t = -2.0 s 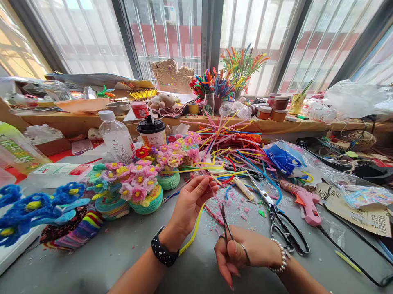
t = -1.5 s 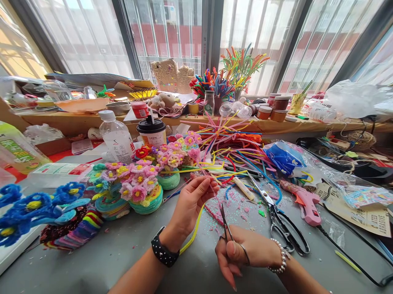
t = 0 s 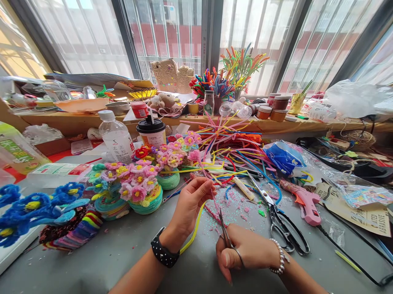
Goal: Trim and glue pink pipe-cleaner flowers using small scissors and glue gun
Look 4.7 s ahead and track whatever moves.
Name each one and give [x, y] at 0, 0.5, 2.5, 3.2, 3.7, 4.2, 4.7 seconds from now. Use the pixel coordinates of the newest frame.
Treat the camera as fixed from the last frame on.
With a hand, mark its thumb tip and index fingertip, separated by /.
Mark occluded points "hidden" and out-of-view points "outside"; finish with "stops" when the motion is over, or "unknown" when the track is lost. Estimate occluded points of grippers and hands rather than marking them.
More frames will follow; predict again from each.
small silver scissors: [223, 228] [238, 204] [218, 211] stops
pink hot glue gun: [305, 198] [305, 198] [302, 194] [308, 195] [307, 181] [274, 165] [279, 170]
pink pipe-cleaner flower: [194, 156] [201, 155] [221, 170] [223, 173] [220, 169] [193, 163] [222, 185]
left hand: [212, 183]/[211, 184] [209, 178]/[206, 187] [213, 203]/[208, 202] [214, 204]/[209, 202] [218, 193]/[210, 199] [208, 179]/[212, 180] [213, 191]/[216, 191]
right hand: [220, 256]/[229, 286] [220, 211]/[219, 230] [290, 191]/[312, 193] [302, 197]/[315, 196] [296, 187]/[317, 184] [266, 177]/[284, 168] [270, 185]/[291, 173]

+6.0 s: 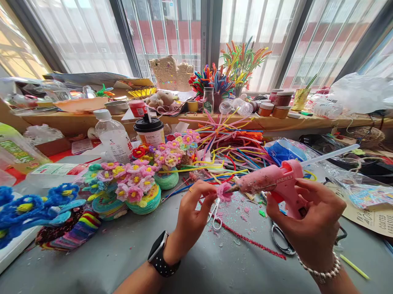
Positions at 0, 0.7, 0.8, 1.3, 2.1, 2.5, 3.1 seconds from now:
pink hot glue gun: [279, 180] [285, 182] stops
right hand: [265, 196]/[290, 181] [272, 197]/[293, 188] stops

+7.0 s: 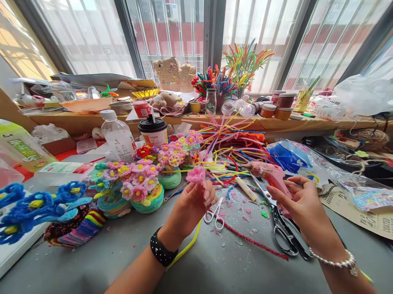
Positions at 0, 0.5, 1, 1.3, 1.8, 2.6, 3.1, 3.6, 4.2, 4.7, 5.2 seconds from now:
pink hot glue gun: hidden [276, 176] [276, 176] [278, 176] [279, 174] [314, 174] hidden hidden [304, 197] stops
pink pipe-cleaner flower: [196, 175] [194, 167] [194, 166] [194, 166] [194, 166] [195, 166] [196, 167] [195, 168] [197, 168] [200, 170] [200, 166]
left hand: [203, 182]/[203, 198] [198, 175]/[200, 184] [198, 175]/[199, 182] [198, 175]/[200, 183] [199, 175]/[199, 183] [199, 175]/[199, 184] [200, 175]/[201, 185] [201, 176]/[200, 186] [199, 176]/[204, 180] [205, 178]/[202, 192] [201, 176]/[202, 177]

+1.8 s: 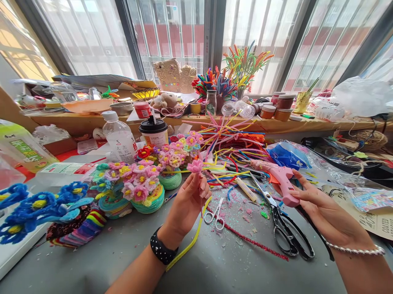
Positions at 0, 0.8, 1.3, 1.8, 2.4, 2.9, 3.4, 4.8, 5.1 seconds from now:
pink hot glue gun: [279, 175] [313, 175] hidden hidden [303, 198] stops
pink pipe-cleaner flower: [195, 167] [195, 167] [196, 168] [196, 168] [198, 169] [201, 171] [201, 166] [215, 177] [212, 176]
left hand: [199, 175]/[200, 184] [200, 176]/[200, 184] [201, 176]/[201, 185] [202, 177]/[201, 187] [199, 176]/[205, 180] [205, 178]/[203, 192] [201, 177]/[202, 178] [206, 185]/[207, 180] [205, 184]/[206, 181]
right hand: [290, 192]/[290, 170] [302, 188]/[336, 171] unknown

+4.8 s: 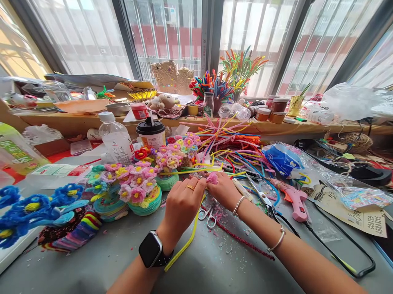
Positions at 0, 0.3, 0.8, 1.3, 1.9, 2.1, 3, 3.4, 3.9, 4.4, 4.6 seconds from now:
pink pipe-cleaner flower: [212, 178] [209, 177] [219, 185] [219, 185] [217, 182] [216, 182] [216, 181] [224, 190] [226, 193] stops
left hand: [203, 186]/[205, 181] [203, 184]/[203, 182] [215, 190]/[214, 191] [216, 191]/[214, 192] [215, 188]/[212, 189] [215, 188]/[212, 189] [216, 188]/[213, 189] [218, 193]/[220, 195] [221, 195]/[223, 197] stops
right hand: [208, 186]/[204, 186] [214, 189]/[212, 191] [220, 195]/[217, 197] [219, 197]/[214, 198] [221, 195]/[219, 196] [219, 197]/[215, 197] [225, 191]/[222, 193] [244, 185]/[242, 185] [238, 192]/[235, 192] stops

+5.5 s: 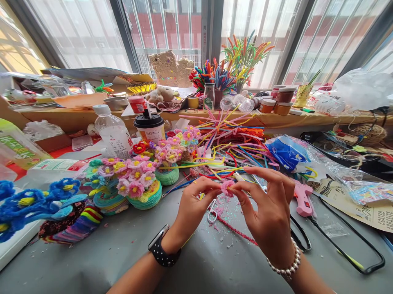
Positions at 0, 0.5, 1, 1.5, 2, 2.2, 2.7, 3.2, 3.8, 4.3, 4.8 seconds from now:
pink pipe-cleaner flower: [228, 189] [228, 189] [227, 186] [227, 186] [226, 187] [226, 187] [226, 187] [226, 188] [226, 190] [225, 190] [217, 177]

